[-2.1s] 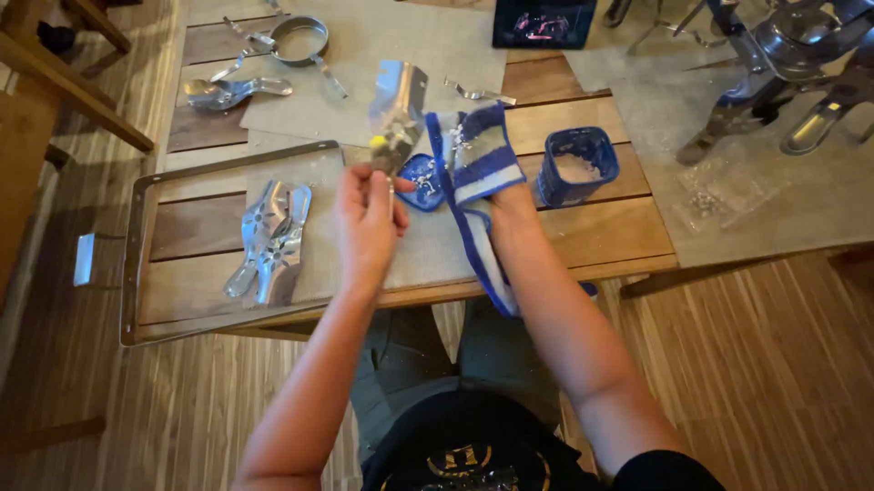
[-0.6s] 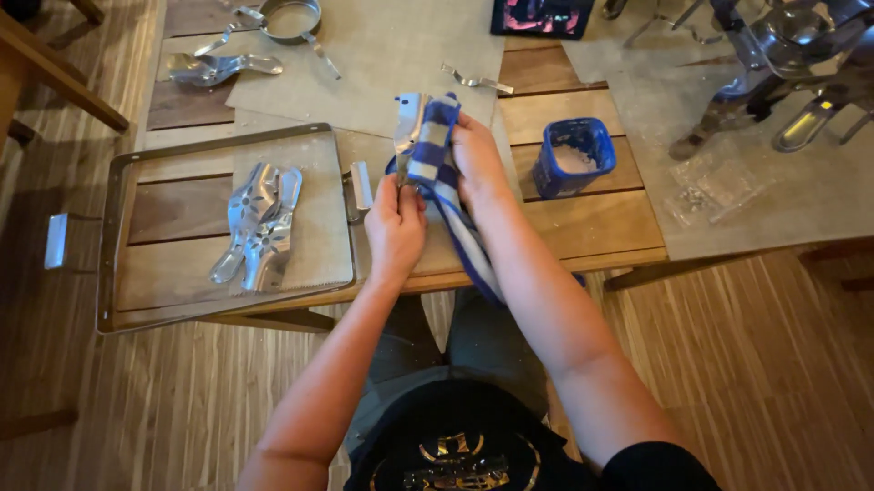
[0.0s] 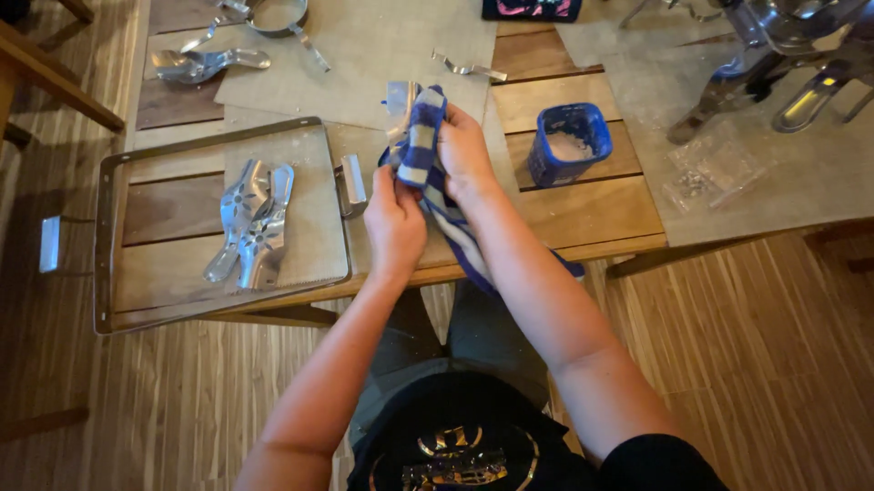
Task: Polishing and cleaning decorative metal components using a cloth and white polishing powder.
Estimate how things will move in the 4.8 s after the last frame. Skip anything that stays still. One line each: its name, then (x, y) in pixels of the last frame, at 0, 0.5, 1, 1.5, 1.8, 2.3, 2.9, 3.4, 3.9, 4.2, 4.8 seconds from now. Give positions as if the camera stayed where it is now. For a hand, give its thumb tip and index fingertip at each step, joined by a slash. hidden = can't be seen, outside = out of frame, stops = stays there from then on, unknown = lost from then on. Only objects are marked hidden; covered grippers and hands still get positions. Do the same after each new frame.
blue and white striped cloth: (426, 157) (422, 162) (427, 177) (435, 185) (432, 176) (420, 184) stops
ornate silver metal leg: (399, 125) (401, 142) (404, 158) (407, 162) (402, 159) hidden hidden hidden hidden hidden hidden
left hand: (401, 181)/(400, 168) (409, 190)/(401, 158) (408, 194)/(399, 162) (403, 200)/(398, 176) (396, 195)/(391, 176) (391, 197)/(385, 177) (389, 199)/(383, 178) (387, 199)/(379, 175) (388, 196)/(379, 176) (391, 197)/(387, 178) (390, 198)/(388, 182)
right hand: (424, 111)/(416, 110) (420, 104)/(408, 111) (415, 96)/(408, 105) (415, 76)/(410, 106) (419, 83)/(408, 99) (392, 105)/(390, 104) (385, 110)/(390, 110) (385, 116)/(388, 110) (390, 110)/(390, 109) (400, 88)/(392, 99) (404, 85)/(395, 98)

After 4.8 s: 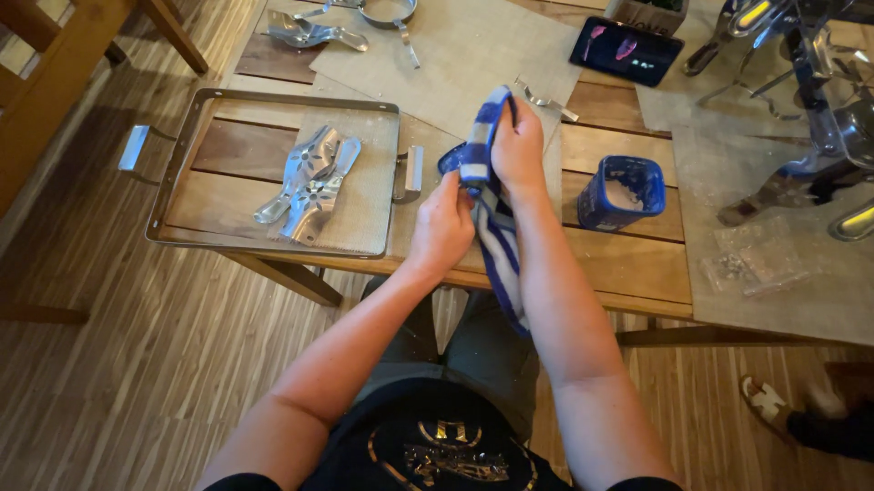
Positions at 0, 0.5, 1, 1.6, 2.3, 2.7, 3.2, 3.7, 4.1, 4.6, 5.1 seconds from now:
blue and white striped cloth: (490, 198) (491, 200) (494, 198) (496, 202) (498, 204) (497, 203) (498, 203) (498, 202) (498, 205) (484, 167) (514, 159)
left hand: (461, 196)/(464, 181) (465, 195)/(463, 179) (467, 193)/(467, 176) (464, 194)/(465, 172) (467, 195)/(470, 171) (464, 193)/(465, 168) (466, 196)/(468, 173) (466, 192)/(467, 169) (463, 191)/(466, 166) (472, 192)/(467, 160) (487, 210)/(494, 177)
right hand: (501, 99)/(488, 108) (490, 103)/(492, 117) (486, 107)/(490, 118) (487, 110)/(491, 117) (496, 106)/(493, 110) (490, 112)/(486, 100) (504, 103)/(492, 103) (509, 96)/(499, 110) (491, 109)/(492, 99) (508, 102)/(520, 80) (557, 82)/(537, 71)

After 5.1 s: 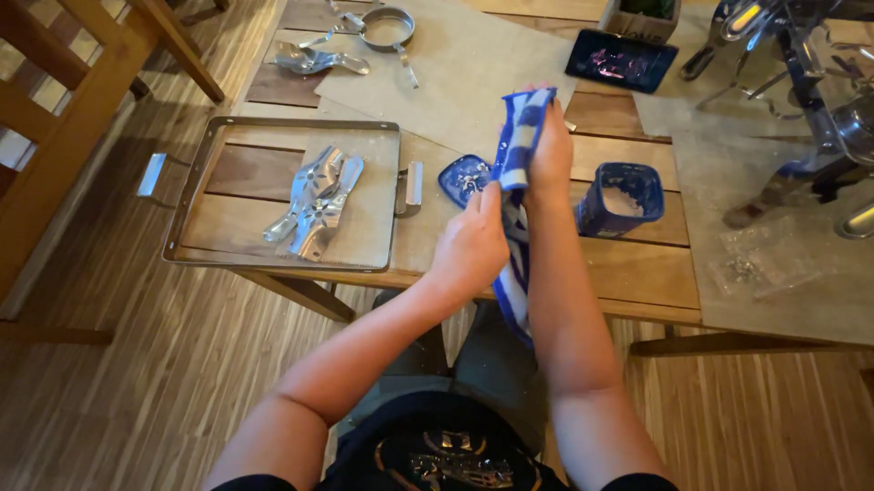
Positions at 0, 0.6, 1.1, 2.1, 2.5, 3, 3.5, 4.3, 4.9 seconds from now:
blue and white striped cloth: (516, 170) (533, 157) (537, 153) (536, 155) (540, 157) (549, 175) (528, 183) (526, 184) (521, 184)
ornate silver metal leg: (501, 153) (515, 152) (511, 148) (518, 138) (529, 128) (515, 137) (503, 133) (498, 125) (498, 147)
left hand: (490, 220)/(495, 188) (498, 217)/(502, 193) (506, 203)/(505, 185) (506, 191)/(502, 166) (508, 169)/(497, 148) (485, 171)/(490, 157) (479, 167)/(475, 162) (485, 167)/(487, 161) (519, 88)/(496, 92)
right hand: (553, 95)/(533, 86) (560, 89)/(514, 94) (562, 88)/(508, 94) (559, 184)/(508, 179) (575, 88)/(514, 87) (578, 88)/(516, 80) (542, 105)/(515, 108) (522, 106)/(505, 102) (529, 101)/(495, 125)

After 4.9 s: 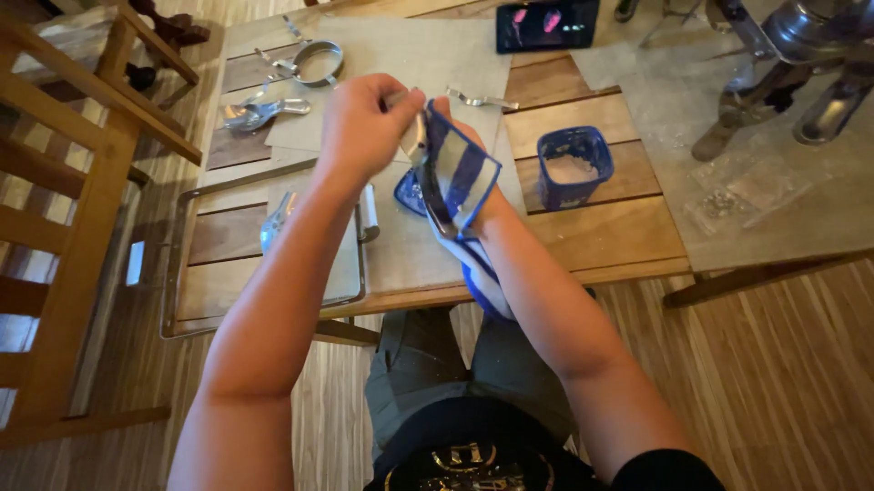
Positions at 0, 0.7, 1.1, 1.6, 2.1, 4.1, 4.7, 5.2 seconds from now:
blue and white striped cloth: (462, 184) (459, 211) (484, 217) (460, 226) (459, 227) (462, 249) (481, 219) (484, 264)
ornate silver metal leg: (423, 157) (366, 103) (454, 175) (410, 128) (420, 143) hidden (326, 259) (320, 261)
left hand: (421, 97)/(405, 105) (314, 75)/(318, 96) (439, 219)/(438, 194) (401, 176)/(397, 163) (423, 188)/(413, 183) unknown
right hand: (441, 104)/(420, 135) (435, 117)/(432, 140) (515, 83)/(494, 104) (419, 146)/(408, 128) (439, 114)/(431, 136) (445, 139)/(444, 168) (533, 99)/(517, 145) (525, 172)/(492, 187)

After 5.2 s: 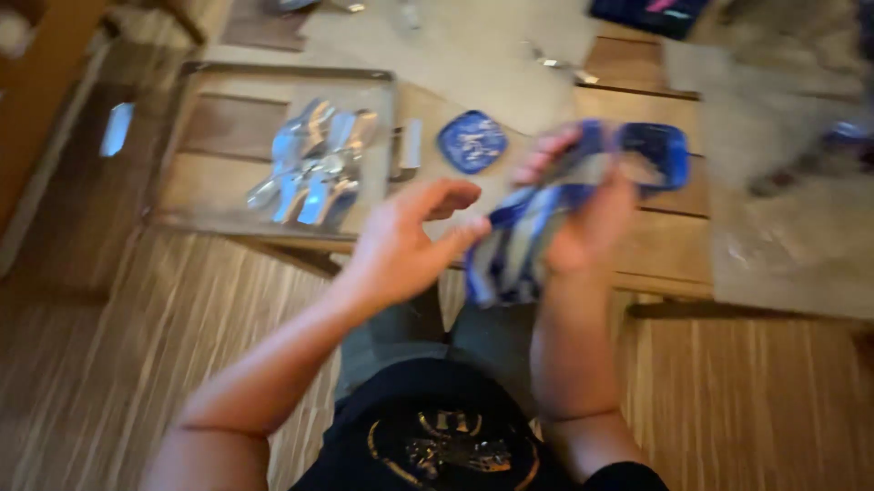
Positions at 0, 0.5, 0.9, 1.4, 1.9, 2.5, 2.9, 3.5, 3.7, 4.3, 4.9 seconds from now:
blue and white striped cloth: (535, 221) (500, 244) (485, 262) (506, 253) (526, 234) (523, 249) (544, 235) (538, 227) (538, 228) (547, 235) (543, 220)
left hand: (476, 220)/(467, 194) (502, 253)/(481, 235) (462, 229)/(459, 232) (463, 215)/(473, 215) (478, 197)/(479, 209) (483, 181)/(473, 184) (494, 211)/(473, 195) (485, 157)/(490, 153) (487, 154)/(486, 157) (537, 196)/(543, 192) (317, 16)/(320, 6)
right hand: (614, 132)/(576, 139) (523, 205)/(509, 184) (535, 235)/(514, 208) (562, 232)/(534, 210) (585, 201)/(561, 185) (574, 205)/(547, 179) (602, 205)/(567, 182) (597, 192)/(564, 174) (598, 196)/(564, 175) (585, 189)/(564, 179) (594, 191)/(570, 173)

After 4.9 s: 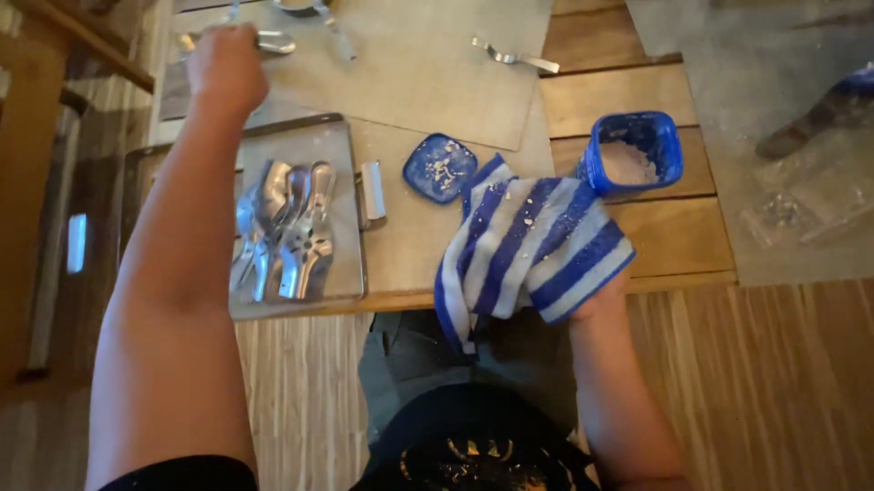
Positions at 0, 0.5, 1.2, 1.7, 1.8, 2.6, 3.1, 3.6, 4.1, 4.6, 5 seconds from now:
blue and white striped cloth: (530, 245) (526, 230) (508, 267) (503, 262) (496, 271) (533, 241) (499, 288) (536, 265) (494, 311) (502, 330) (504, 314)
ornate silver metal leg: (246, 42) (319, 115) (521, 313) (524, 318) (515, 327) (518, 456) (462, 378) (551, 417) (471, 377) (514, 350) (501, 474)
left hand: (251, 56)/(251, 43) (289, 89)/(296, 62) (509, 237)/(489, 173) (490, 276)/(468, 269) (486, 263)/(463, 260) (519, 338)/(489, 334) (449, 246)/(426, 259) (536, 372)/(492, 355) (490, 235)/(436, 236) (550, 177)/(499, 216) (503, 310)/(469, 295)
right hand: (580, 205)/(550, 191) (551, 210)/(526, 189) (523, 212)/(514, 196) (527, 210)/(518, 205) (528, 210)/(516, 204) (533, 211)/(528, 225) (497, 256)/(485, 248) (558, 232)/(524, 259) (492, 279)/(485, 273) (501, 321)/(501, 311) (496, 284)/(496, 264)

